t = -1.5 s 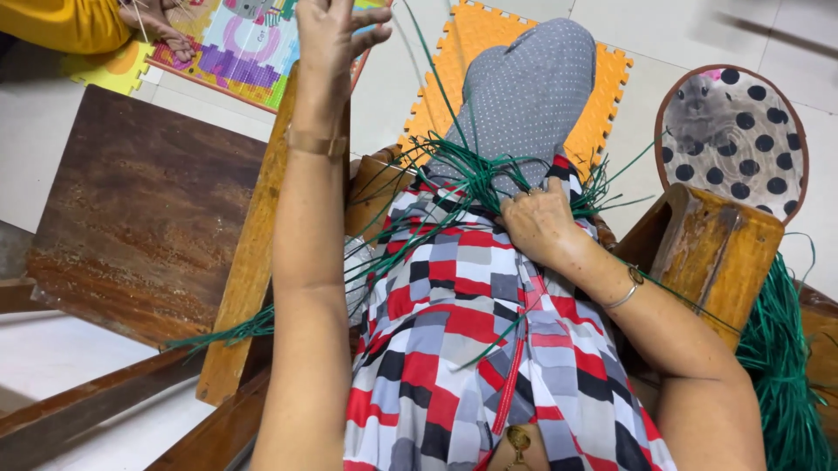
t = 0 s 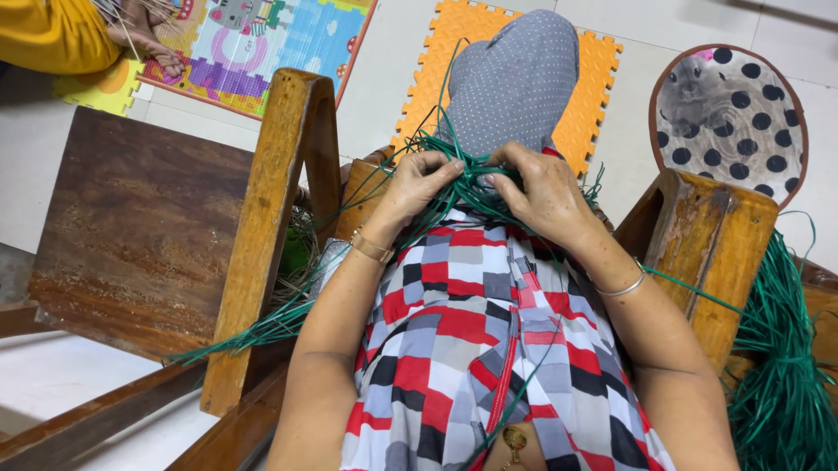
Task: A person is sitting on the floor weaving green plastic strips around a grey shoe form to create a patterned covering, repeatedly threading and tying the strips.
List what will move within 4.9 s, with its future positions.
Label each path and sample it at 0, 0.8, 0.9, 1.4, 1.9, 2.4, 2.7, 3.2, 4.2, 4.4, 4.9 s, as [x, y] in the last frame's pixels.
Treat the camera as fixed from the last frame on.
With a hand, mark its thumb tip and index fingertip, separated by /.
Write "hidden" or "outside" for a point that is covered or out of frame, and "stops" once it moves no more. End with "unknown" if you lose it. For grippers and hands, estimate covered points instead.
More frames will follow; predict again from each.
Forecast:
green woven piece with trailing strips: [471, 177] [469, 184] [469, 184] [467, 182] [471, 175] [482, 166] [498, 159] [575, 183] [384, 201] stops
small bunch of green strips: [255, 334] [255, 334] [255, 334] [255, 334] [255, 334] [255, 334] [255, 334] [255, 334] [255, 334] [255, 334] [249, 197]
left hand: [461, 169]/[456, 178] [467, 175]/[464, 176] [467, 176]/[464, 176] [464, 174]/[462, 172] [463, 163]/[462, 167] [468, 153]/[461, 172] [465, 158]/[462, 161] [475, 175]/[460, 184] [348, 213]/[324, 192] [303, 304]/[312, 239] [243, 225]/[240, 212]
right hand: [494, 183]/[493, 167] [480, 169]/[479, 164] [478, 166]/[478, 161] [478, 166]/[485, 165] [473, 211]/[491, 203] [478, 200]/[496, 205] [480, 204]/[498, 207] [540, 202]/[540, 202] [667, 269]/[682, 183] [654, 259]/[658, 181] [622, 225]/[619, 168]

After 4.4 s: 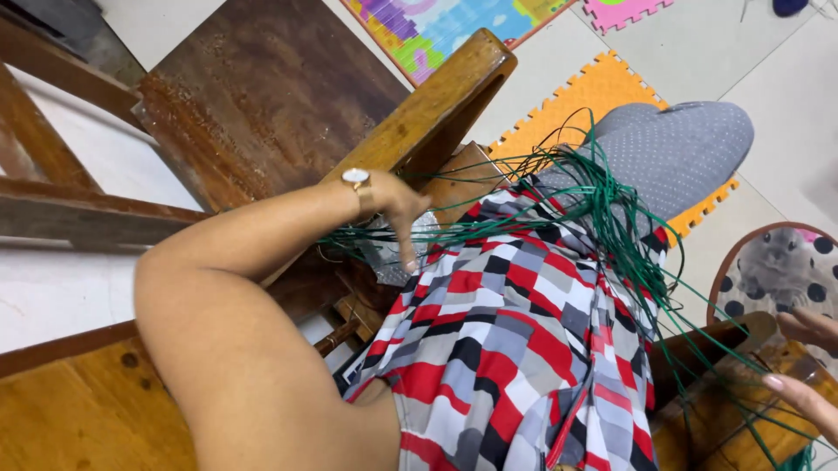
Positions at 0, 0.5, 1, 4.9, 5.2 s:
small bunch of green strips: [354, 238] [402, 160] [510, 210] [457, 205] [457, 205]
single green plastic strip: hidden hidden hidden [752, 204] [613, 146]
left hand: [403, 271]/[420, 216] [389, 179]/[387, 167] [503, 179]/[496, 190] [505, 79]/[513, 71] [283, 62]/[289, 34]
right hand: [761, 379]/[798, 307] [752, 333]/[771, 279] [607, 225]/[588, 201] unknown

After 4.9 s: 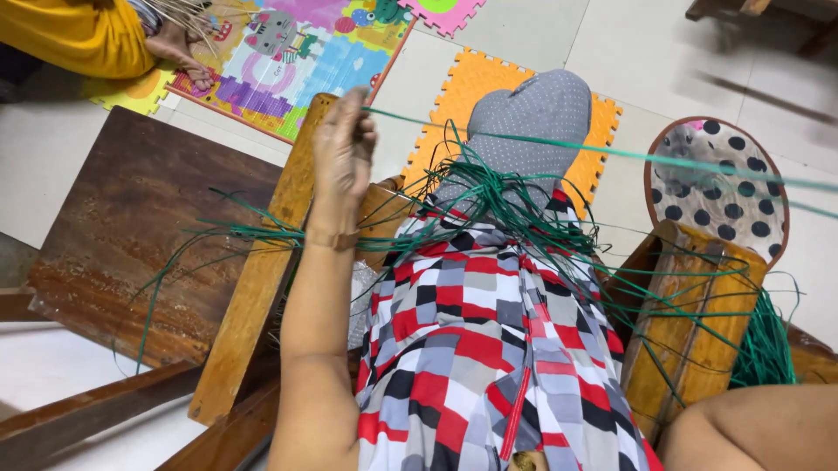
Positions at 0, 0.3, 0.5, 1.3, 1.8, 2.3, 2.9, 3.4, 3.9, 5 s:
single green plastic strip: [589, 148] [464, 131] [470, 139] [488, 167] [490, 183] hidden hidden hidden hidden hidden
left hand: [351, 99]/[360, 90] [108, 142]/[106, 114] [168, 123]/[88, 131] [484, 184]/[481, 186] [479, 193]/[483, 196] [480, 197]/[481, 202] [479, 196]/[481, 206] [478, 197]/[476, 206] [479, 205]/[481, 207] [483, 178]/[487, 181]

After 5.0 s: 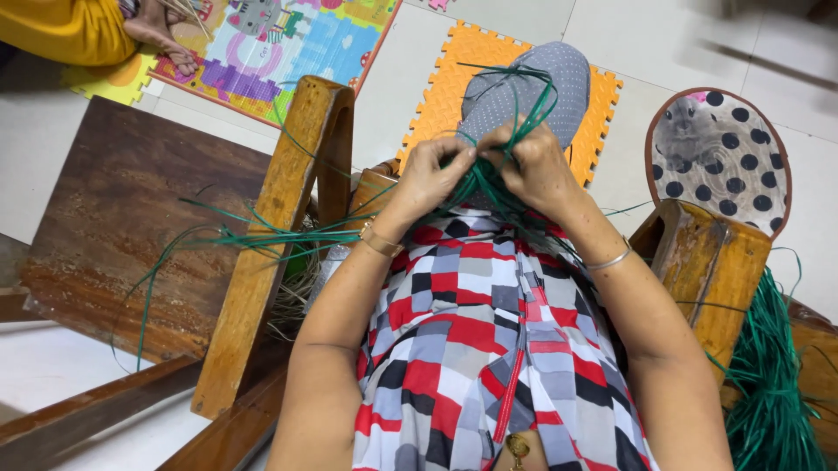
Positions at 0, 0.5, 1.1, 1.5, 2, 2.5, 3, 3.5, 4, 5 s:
green woven piece with trailing strips: [478, 177] [483, 174] [486, 179] [486, 178] [485, 182] [488, 180] [486, 177] [482, 180] [482, 183] [492, 191]
left hand: [472, 155]/[477, 159] [473, 161]/[475, 164] [476, 170]/[476, 178] [472, 171]/[475, 181] [468, 173]/[474, 173] [475, 178]/[477, 176] [472, 167]/[475, 163] [466, 172]/[466, 173] [465, 177]/[466, 173] [475, 185]/[478, 183]
right hand: [487, 152]/[483, 151] [493, 167]/[490, 164] [488, 160]/[487, 157] [505, 161]/[498, 155] [504, 182]/[500, 176] [511, 168]/[513, 175] [508, 169]/[509, 170] [503, 173]/[503, 171] [503, 175]/[506, 174] [484, 168]/[483, 138]

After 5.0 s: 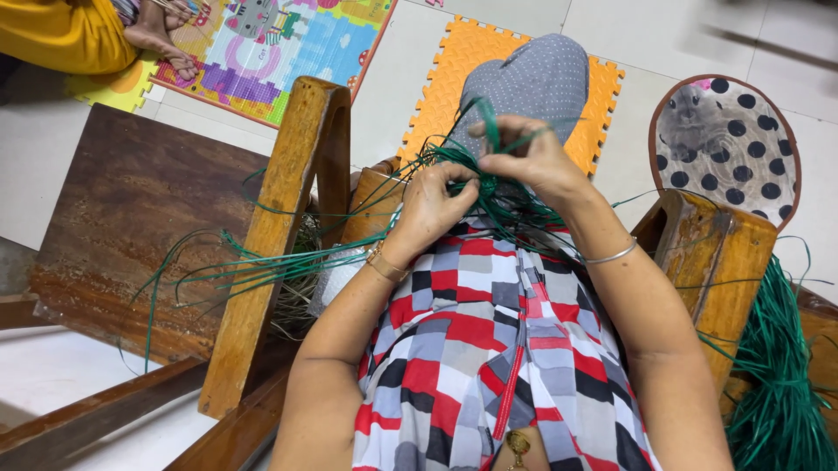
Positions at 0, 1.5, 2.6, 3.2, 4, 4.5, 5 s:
green woven piece with trailing strips: [490, 191] [488, 195] [487, 197] [484, 198] [478, 174] [496, 167] [505, 171]
left hand: [472, 186]/[475, 183] [476, 188]/[477, 189] [478, 184]/[474, 193] [480, 190]/[474, 197] [471, 157]/[470, 167] [488, 154]/[476, 162] [492, 161]/[471, 174]
right hand: [480, 169]/[479, 139] [488, 181]/[495, 172] [489, 177]/[489, 171] [485, 176]/[485, 171] [482, 195]/[494, 200] [543, 156]/[549, 166] outside/[829, 176]

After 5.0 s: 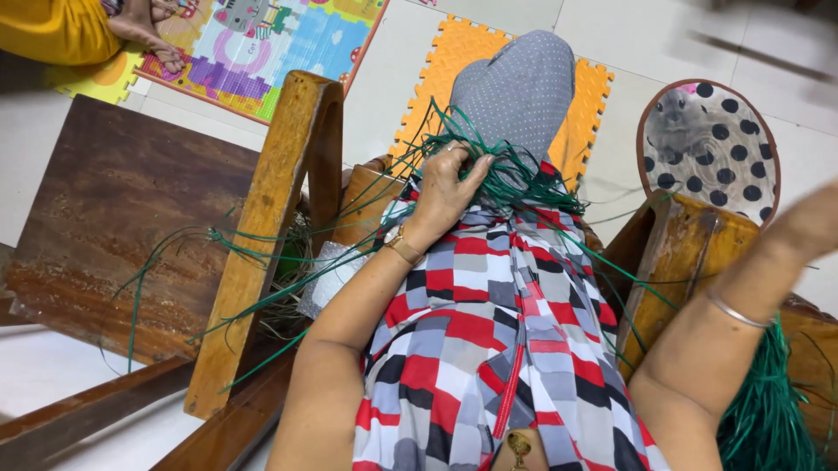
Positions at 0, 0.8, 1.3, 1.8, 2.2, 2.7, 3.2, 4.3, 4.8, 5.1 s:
green woven piece with trailing strips: [504, 170] [489, 172] [474, 169] [439, 172] [454, 174] [469, 184] [485, 197] [485, 197] [511, 189] [509, 185]
small bunch of green strips: [227, 243] [227, 243] [185, 268] [193, 256] [216, 253] hidden hidden hidden hidden hidden
single green plastic strip: hidden hidden hidden hidden [149, 250] [185, 188] [329, 179] [388, 146] [443, 142] [456, 136]
left hand: [491, 160]/[470, 173] [404, 184]/[397, 184] [233, 194]/[215, 188] [185, 211]/[168, 234] [216, 217]/[166, 198] [154, 166]/[96, 116] [306, 163]/[269, 109] [237, 163]/[221, 131] [501, 174]/[509, 167] [488, 178]/[495, 172]
right hand: outside/[819, 180] [505, 172]/[522, 178] [473, 164]/[484, 165] [404, 198]/[420, 197] [392, 222]/[406, 221] [379, 225]/[377, 206] [382, 199]/[373, 191] [543, 174]/[545, 162] [530, 179]/[523, 135] [552, 171]/[547, 162]

